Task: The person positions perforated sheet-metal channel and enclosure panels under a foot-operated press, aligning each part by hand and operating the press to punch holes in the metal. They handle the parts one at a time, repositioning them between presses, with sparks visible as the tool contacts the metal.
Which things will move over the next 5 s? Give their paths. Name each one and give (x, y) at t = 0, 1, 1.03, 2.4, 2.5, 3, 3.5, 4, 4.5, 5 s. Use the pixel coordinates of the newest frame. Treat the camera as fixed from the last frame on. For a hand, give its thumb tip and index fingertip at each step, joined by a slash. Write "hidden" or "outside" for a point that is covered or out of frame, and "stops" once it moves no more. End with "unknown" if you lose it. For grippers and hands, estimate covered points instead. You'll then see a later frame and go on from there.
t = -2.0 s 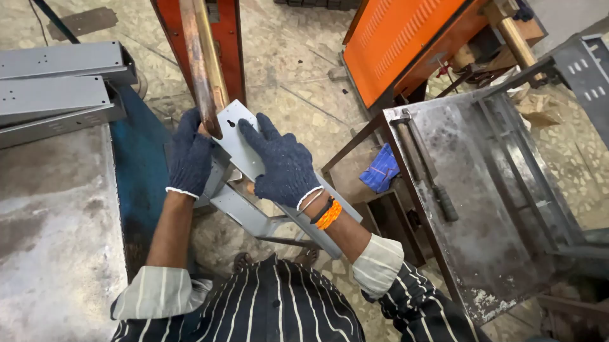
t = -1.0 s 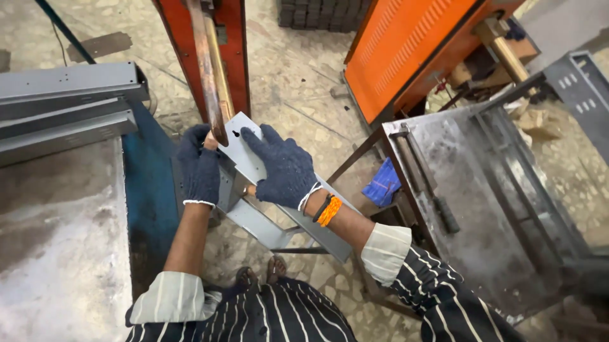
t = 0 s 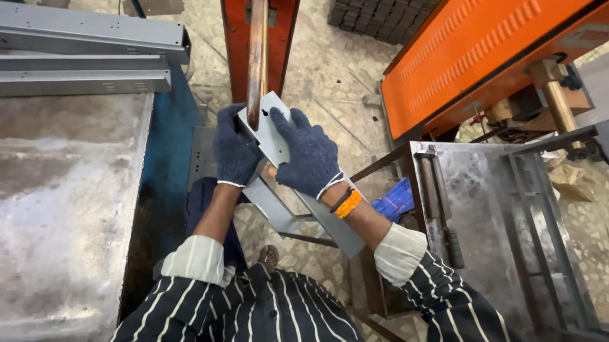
gray sheet-metal enclosure frame: (290, 195) (295, 190) (295, 190) (296, 189) (295, 189) (294, 189) (291, 179) (303, 182) (313, 168) (318, 168)
left hand: (262, 126)/(241, 107) (269, 137)/(247, 118) (271, 137)/(247, 118) (267, 134)/(249, 115) (263, 135)/(249, 117) (265, 137)/(249, 117) (254, 132)/(241, 109) (276, 156)/(245, 121) (286, 154)/(246, 129) (282, 160)/(249, 131)
right hand: (272, 172)/(273, 110) (275, 177)/(279, 120) (275, 178)/(278, 120) (274, 169)/(279, 115) (273, 169)/(279, 116) (272, 170)/(281, 115) (266, 165)/(274, 109) (281, 173)/(277, 118) (298, 170)/(278, 120) (296, 169)/(280, 119)

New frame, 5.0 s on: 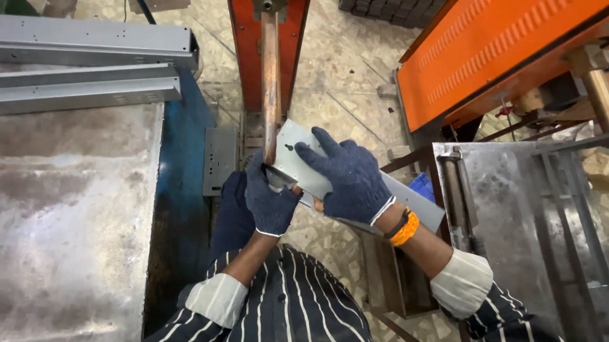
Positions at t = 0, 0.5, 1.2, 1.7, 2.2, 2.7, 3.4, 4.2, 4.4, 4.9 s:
gray sheet-metal enclosure frame: (338, 195) (333, 203) (331, 217) (330, 216) (329, 215) (327, 216) (316, 231) (337, 281) (345, 293) (371, 304)
small flat metal strip: hidden hidden hidden hidden hidden hidden hidden (297, 224) (306, 231) (330, 235)
left hand: (299, 183)/(264, 154) (305, 191)/(269, 158) (307, 196)/(274, 157) (305, 190)/(278, 151) (307, 190)/(276, 153) (305, 185)/(277, 148) (299, 191)/(280, 151) (284, 229)/(288, 213) (291, 234)/(297, 219) (334, 236)/(323, 220)
right hand: (315, 199)/(297, 148) (317, 209)/(304, 154) (313, 213)/(311, 161) (311, 208)/(307, 156) (314, 210)/(308, 157) (311, 207)/(306, 153) (302, 222)/(314, 159) (324, 278)/(345, 216) (328, 286)/(355, 231) (356, 291)/(388, 233)

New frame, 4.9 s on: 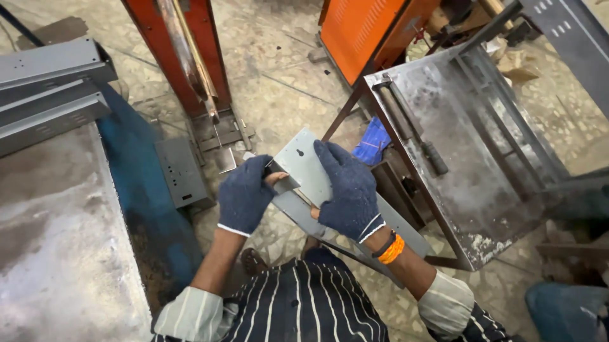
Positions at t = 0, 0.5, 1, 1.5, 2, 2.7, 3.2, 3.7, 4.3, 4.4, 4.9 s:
gray sheet-metal enclosure frame: (331, 214) (380, 166) (388, 132) (334, 143) (326, 146) (322, 141) (320, 146) (316, 149) (309, 156) (310, 160) (310, 167)
hammer: (394, 110) (394, 110) (394, 110) (393, 102) (434, 108) (430, 94) (432, 107) (420, 117) (404, 120) (403, 108) (405, 100)
small flat metal strip: (280, 172) (282, 149) (294, 103) (317, 95) (305, 100) (299, 92) (298, 94) (290, 104) (279, 114) (278, 119) (278, 130)
left hand: (283, 172)/(270, 162) (278, 157)/(280, 164) (294, 114)/(297, 124) (318, 105)/(317, 117) (305, 110)/(304, 121) (299, 103)/(298, 114) (298, 105)/(296, 112) (290, 114)/(285, 121) (282, 122)/(278, 135) (281, 128)/(277, 140) (282, 140)/(281, 152)
right hand: (316, 208)/(319, 143) (367, 159)/(375, 98) (421, 136)/(436, 66) (386, 115)/(396, 100) (443, 96)/(423, 107) (426, 91)/(421, 82) (430, 105)/(433, 92) (430, 111)/(426, 103) (401, 120)/(398, 117) (404, 114)/(402, 98) (408, 112)/(408, 97)

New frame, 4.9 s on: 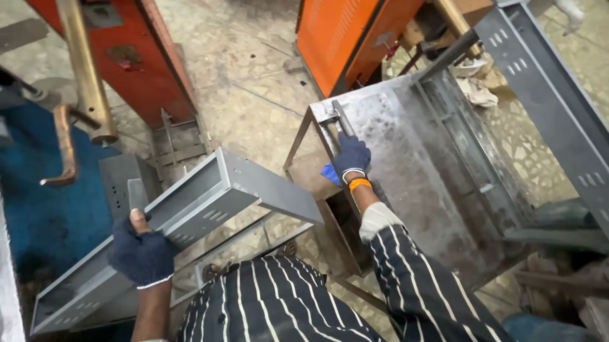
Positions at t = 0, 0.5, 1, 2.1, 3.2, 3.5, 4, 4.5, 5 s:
gray sheet-metal enclosure frame: (181, 237) (190, 246) (203, 234) (165, 255) (163, 270) (132, 318) (97, 332) (23, 283) (12, 271)
hammer: (337, 141) (347, 154) stops
small flat metal strip: (136, 197) (183, 191) (195, 195) (109, 215) (52, 239) (77, 246) (33, 259) outside outside
left hand: (135, 211)/(143, 220) (181, 205)/(183, 209) (189, 208)/(190, 215) (101, 228)/(123, 233) (36, 259)/(61, 273) (64, 265)/(89, 274) (30, 278)/(57, 285) outside/(3, 230) outside
right hand: (339, 154)/(340, 137) (191, 242)/(178, 222) (238, 223)/(237, 223) (193, 262)/(202, 251) (266, 233)/(262, 225) (218, 274)/(212, 256) (147, 255)/(140, 236) (68, 264)/(74, 171) (42, 238)/(46, 147)

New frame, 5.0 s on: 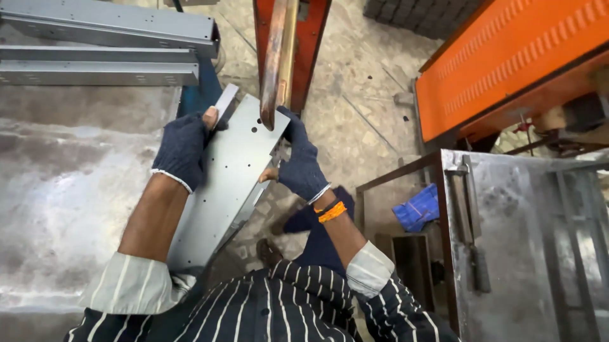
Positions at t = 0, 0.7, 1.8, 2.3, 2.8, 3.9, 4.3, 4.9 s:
gray sheet-metal enclosure frame: (224, 190) (231, 182) (230, 185) (235, 186) (235, 183) (232, 188) (227, 199) (228, 201)
small flat metal strip: (224, 103) (219, 100) (309, 128) (291, 114) (283, 106) hidden hidden hidden
left hand: (213, 107)/(220, 123) (207, 104)/(219, 121) (242, 141)/(224, 110) (244, 139)/(227, 111) (246, 139)/(225, 113) (241, 137)/(228, 111) (237, 144)/(228, 117) (237, 148)/(225, 126)
right hand: (255, 175)/(284, 107) (266, 163)/(285, 106) (322, 138)/(321, 129) (301, 121)/(297, 107) (290, 105)/(282, 100) (258, 142)/(281, 103) (275, 149)/(276, 112) (259, 159)/(274, 116)

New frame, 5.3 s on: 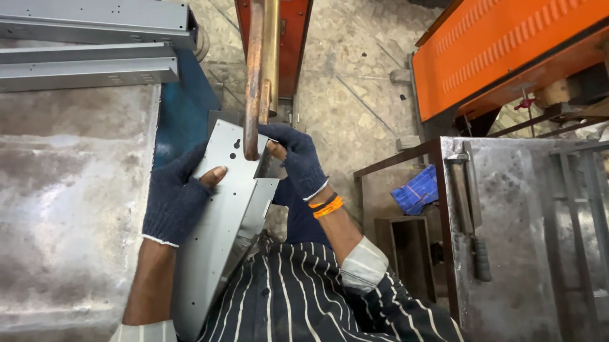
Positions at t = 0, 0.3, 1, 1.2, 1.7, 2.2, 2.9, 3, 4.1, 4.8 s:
gray sheet-metal enclosure frame: (219, 226) (221, 227) (216, 225) (214, 226) (217, 224) (214, 227) (215, 223) (215, 226) (219, 216) (179, 191)
left hand: (223, 171)/(212, 144) (227, 172)/(209, 146) (229, 170)/(216, 143) (229, 170)/(215, 144) (228, 169)/(217, 143) (227, 172)/(215, 147) (226, 168)/(214, 144) (226, 168)/(213, 145) (228, 157)/(222, 134) (223, 136)/(207, 127)
right hand: (266, 144)/(259, 130) (267, 145)/(262, 135) (253, 185)/(263, 135) (248, 167)/(267, 131) (256, 166)/(268, 129) (260, 178)/(268, 135) (255, 171)/(266, 133) (255, 175)/(265, 132) (258, 163)/(273, 128) (245, 202)/(268, 147)

